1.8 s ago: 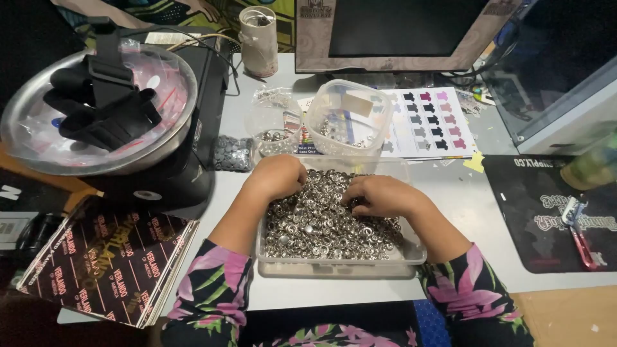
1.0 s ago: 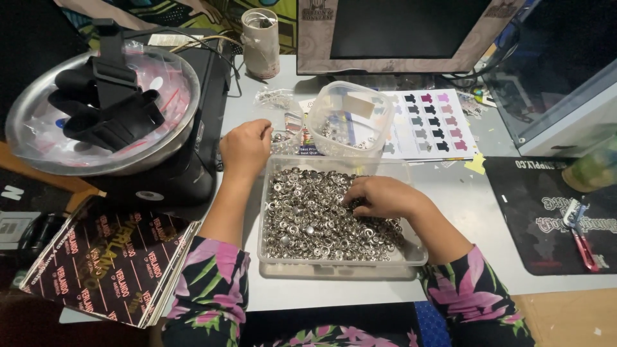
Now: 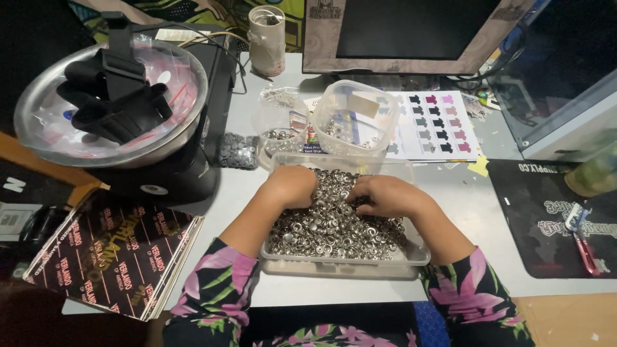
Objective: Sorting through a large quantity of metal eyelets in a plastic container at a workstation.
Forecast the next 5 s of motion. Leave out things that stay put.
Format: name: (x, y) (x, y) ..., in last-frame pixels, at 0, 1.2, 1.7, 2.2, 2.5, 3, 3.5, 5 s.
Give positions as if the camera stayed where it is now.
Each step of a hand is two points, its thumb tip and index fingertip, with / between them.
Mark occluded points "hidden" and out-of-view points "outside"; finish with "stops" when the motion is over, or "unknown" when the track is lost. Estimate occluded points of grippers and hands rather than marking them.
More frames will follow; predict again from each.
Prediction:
small silver metal eyelet: hidden (344, 181) (301, 131) (286, 129) hidden hidden hidden hidden
left hand: (306, 201)/(306, 198) (338, 187)/(344, 182) (298, 138)/(299, 134) (285, 133)/(285, 130) (303, 137)/(306, 134) (322, 200)/(324, 198) (327, 181)/(330, 177) (331, 164)/(337, 164)
right hand: (358, 211)/(350, 204) (352, 199)/(346, 195) (358, 202)/(346, 197) (360, 206)/(343, 207) (360, 206)/(352, 209) (356, 198)/(351, 200) (363, 224)/(354, 222) (357, 184)/(350, 180)

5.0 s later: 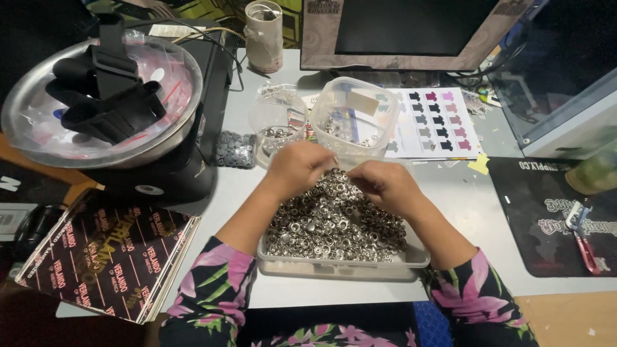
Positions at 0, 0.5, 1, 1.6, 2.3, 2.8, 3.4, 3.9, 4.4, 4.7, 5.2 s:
small silver metal eyelet: (335, 162) (278, 122) hidden hidden hidden hidden hidden hidden hidden hidden hidden
small silver metal eyelet: hidden hidden hidden hidden hidden hidden (352, 182) (317, 141) hidden hidden hidden
left hand: (331, 163)/(336, 162) (273, 123)/(273, 123) (323, 180)/(327, 177) (328, 204)/(327, 204) (325, 158)/(328, 154) (276, 127)/(273, 129) (351, 182)/(352, 175) (322, 140)/(319, 144) (300, 132)/(296, 132) (315, 203)/(322, 189) (323, 203)/(324, 201)
right hand: (356, 183)/(349, 178) (359, 200)/(347, 197) (363, 202)/(349, 197) (355, 229)/(345, 225) (359, 225)/(354, 227) (354, 207)/(346, 207) (353, 187)/(353, 181) (356, 180)/(349, 174) (360, 189)/(348, 182) (359, 209)/(345, 195) (355, 211)/(347, 210)

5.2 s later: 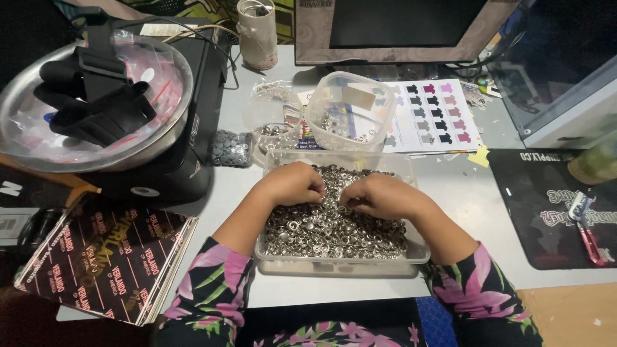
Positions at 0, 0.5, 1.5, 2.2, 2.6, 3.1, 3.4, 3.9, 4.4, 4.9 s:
small silver metal eyelet: hidden hidden hidden (329, 157) (283, 120) hidden hidden hidden hidden hidden
left hand: (320, 201)/(321, 199) (327, 188)/(333, 187) (287, 131)/(288, 126) (331, 157)/(328, 159) (282, 125)/(279, 127) (290, 129)/(288, 125) (320, 194)/(325, 188) (319, 209)/(319, 203) (314, 215)/(321, 207) (320, 203)/(320, 198)
right hand: (353, 209)/(344, 208) (347, 202)/(344, 199) (345, 190)/(345, 189) (351, 200)/(344, 195) (353, 218)/(329, 216) (355, 221)/(330, 217) (354, 220)/(332, 214) (352, 212)/(329, 206) (354, 209)/(338, 202) (351, 207)/(331, 199)

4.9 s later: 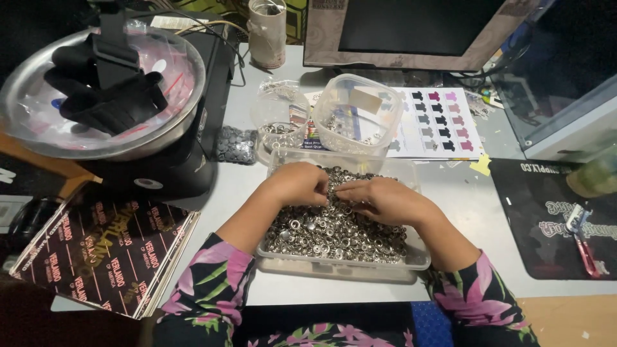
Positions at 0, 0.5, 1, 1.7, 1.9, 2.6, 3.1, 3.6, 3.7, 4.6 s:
left hand: (323, 203)/(323, 198) (322, 157)/(322, 157) (291, 132)/(286, 135) (318, 212)/(324, 205) (317, 202)/(319, 195) (280, 122)/(279, 119) (297, 124)/(295, 122) (321, 180)/(323, 176) (322, 182)/(321, 176) (318, 185)/(319, 176)
right hand: (355, 208)/(336, 199) (354, 204)/(340, 200) (358, 207)/(340, 205) (356, 226)/(341, 219) (361, 222)/(356, 218) (360, 197)/(348, 197) (362, 198)/(349, 198) (352, 208)/(347, 207) (351, 210)/(349, 208) (347, 205)/(345, 207)

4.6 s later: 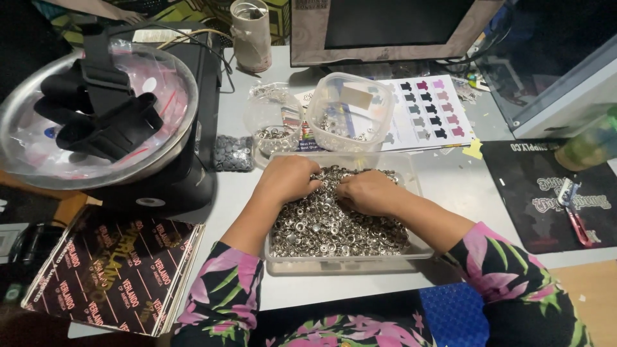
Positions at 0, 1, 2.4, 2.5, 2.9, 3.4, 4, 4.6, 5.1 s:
small silver metal eyelet: hidden hidden hidden hidden hidden hidden (321, 179) (302, 131) (277, 128)
left hand: (318, 185)/(318, 175) (317, 186)/(317, 178) (319, 184)/(318, 176) (318, 184)/(318, 177) (319, 184)/(317, 177) (317, 187)/(319, 179) (317, 186)/(322, 181) (302, 137)/(300, 134) (279, 133)/(273, 129)
right hand: (347, 201)/(346, 203) (365, 191)/(364, 189) (359, 189)/(355, 187) (353, 199)/(350, 195) (349, 208)/(346, 211) (382, 113)/(370, 112) (331, 199)/(328, 200) (331, 178)/(330, 174) (323, 193)/(316, 187)

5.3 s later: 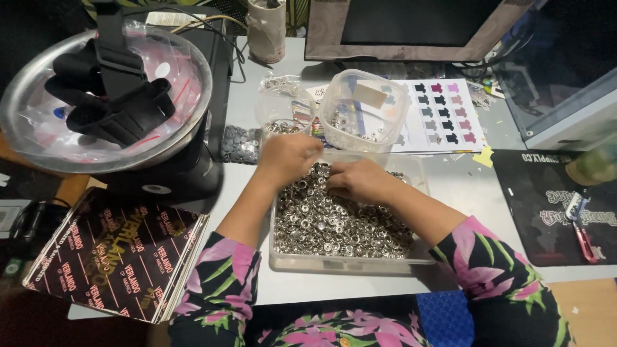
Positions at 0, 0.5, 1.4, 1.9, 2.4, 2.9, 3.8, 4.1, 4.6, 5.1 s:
small silver metal eyelet: hidden hidden hidden (334, 159) (332, 152) (276, 117) hidden hidden hidden hidden
small silver metal eyelet: hidden hidden hidden hidden hidden hidden (333, 155) (325, 144) (290, 117) (284, 117)
left hand: (320, 152)/(325, 147) (314, 186)/(314, 183) (283, 117)/(281, 114) (329, 151)/(325, 144) (331, 154)/(332, 152) (277, 119)/(273, 119) (330, 158)/(334, 155) (325, 148)/(325, 144) (293, 122)/(291, 120) (286, 122)/(284, 118)
right hand: (330, 194)/(331, 189) (348, 197)/(351, 194) (344, 182)/(344, 178) (338, 167)/(336, 162) (337, 165)/(334, 156) (338, 184)/(341, 178) (340, 164)/(334, 155) (340, 179)/(339, 173) stops

